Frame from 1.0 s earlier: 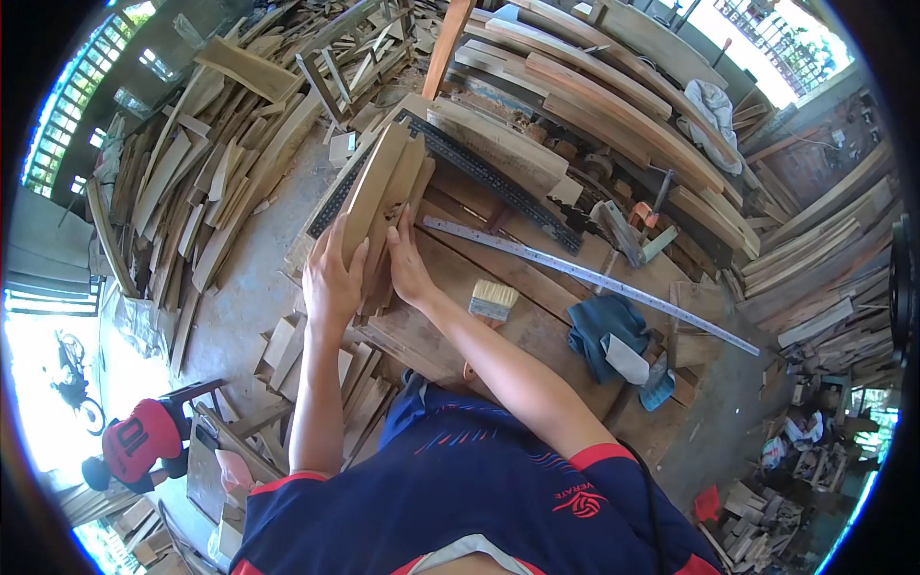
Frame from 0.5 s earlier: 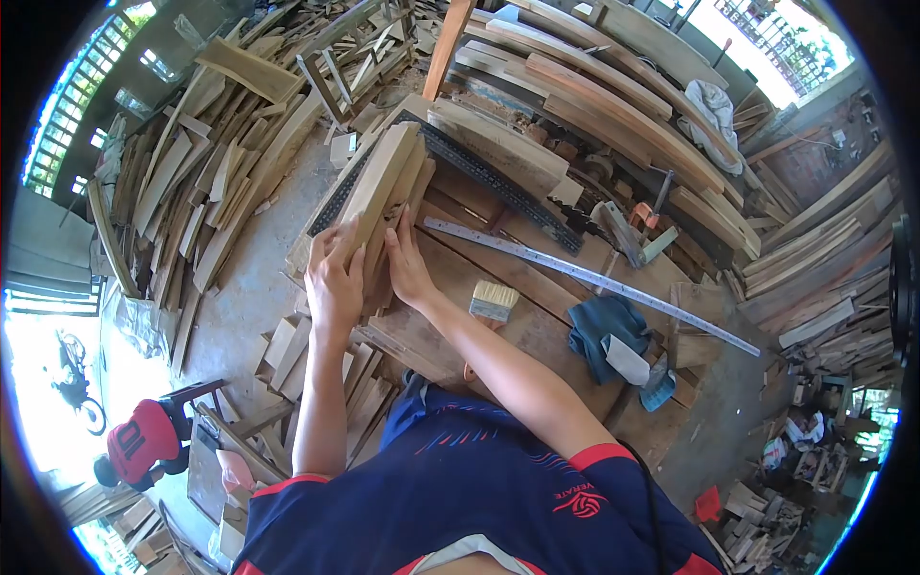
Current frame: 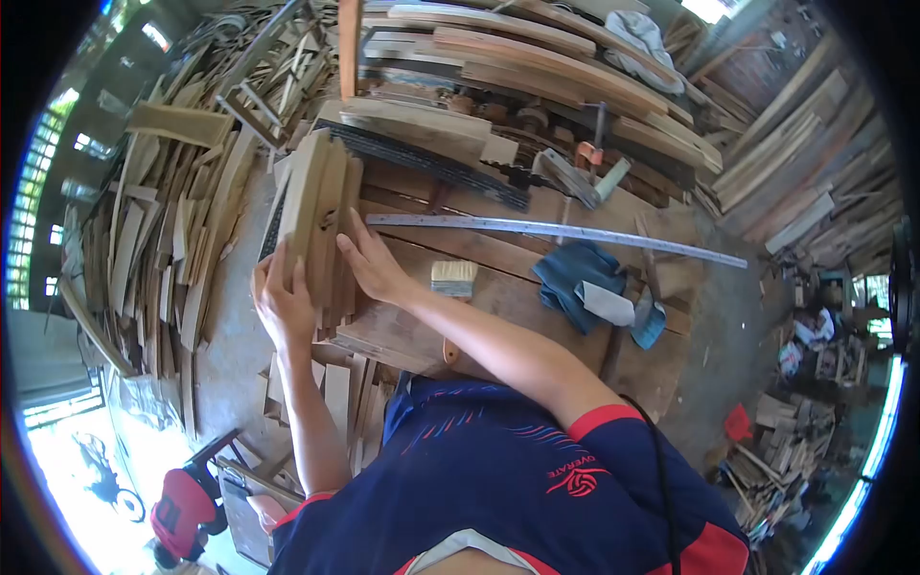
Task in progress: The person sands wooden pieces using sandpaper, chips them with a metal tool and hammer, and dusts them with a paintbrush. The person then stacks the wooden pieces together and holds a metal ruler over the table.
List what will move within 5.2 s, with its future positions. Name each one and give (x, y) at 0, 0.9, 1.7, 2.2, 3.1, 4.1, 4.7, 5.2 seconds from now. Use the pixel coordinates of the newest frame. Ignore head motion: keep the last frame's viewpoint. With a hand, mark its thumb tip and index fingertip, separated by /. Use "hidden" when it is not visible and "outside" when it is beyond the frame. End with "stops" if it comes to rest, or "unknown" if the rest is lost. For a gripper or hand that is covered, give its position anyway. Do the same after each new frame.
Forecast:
long curved wooden piece: (300, 201) (294, 222) stops
long metal ruler: (563, 230) (563, 230) (563, 230) (563, 230) (570, 234) (595, 284) (639, 277) (636, 303)
folded white sandpaper: (607, 303) (601, 305) (597, 335) (615, 351) (628, 358) stops
hammer with wooden handle: (648, 266) (648, 266) (648, 266) (670, 319) (657, 367) stops
left hand: (295, 266)/(282, 238) (447, 307)/(442, 279) (558, 358)/(569, 312) (587, 345)/(614, 311) (572, 247)/(583, 238) (628, 324)/(635, 295) (569, 341)/(555, 304) (547, 329)/(536, 299)
right hand: (340, 238)/(353, 207) (591, 333)/(611, 303) (592, 360)/(584, 338) (616, 336)/(635, 318) (644, 384)/(642, 365) (697, 274)/(684, 274) (717, 268)/(705, 258) (712, 302)/(701, 298)

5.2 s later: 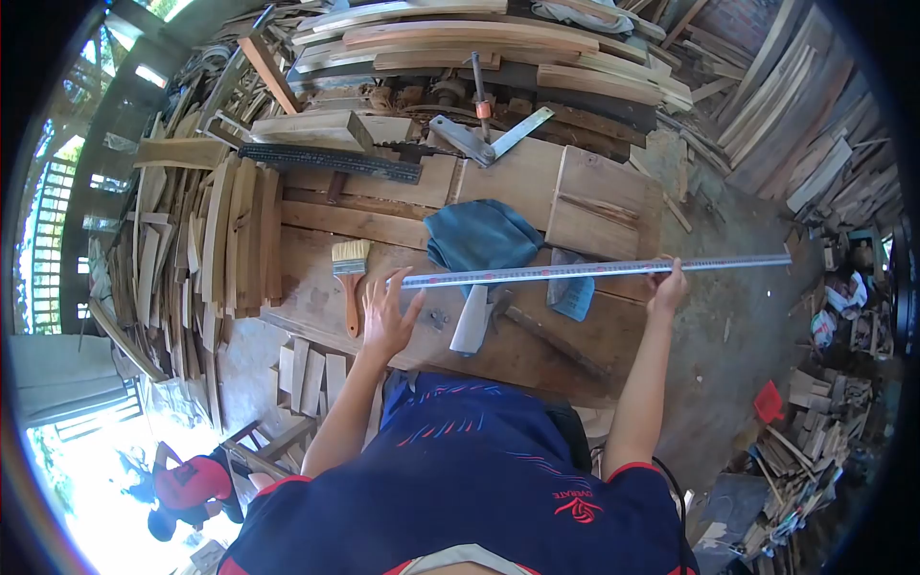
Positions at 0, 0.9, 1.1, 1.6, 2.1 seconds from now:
long metal ruler: (604, 269) (665, 269) (675, 288) (671, 282) (650, 258)
flat rectangular wooden block: (597, 206) (597, 206) (600, 213) (554, 232) (523, 254)
teal cloth: (482, 237) (482, 237) (482, 237) (431, 227) (412, 229)
left hand: (423, 297)/(408, 268) (582, 237)/(580, 199) (567, 252)/(575, 205) (507, 270)/(522, 226) (474, 245)/(466, 213)
right hand: (679, 258)/(663, 255) (720, 331)/(718, 323) (721, 348)/(722, 340) (738, 331)/(732, 318) (729, 286)/(718, 277)

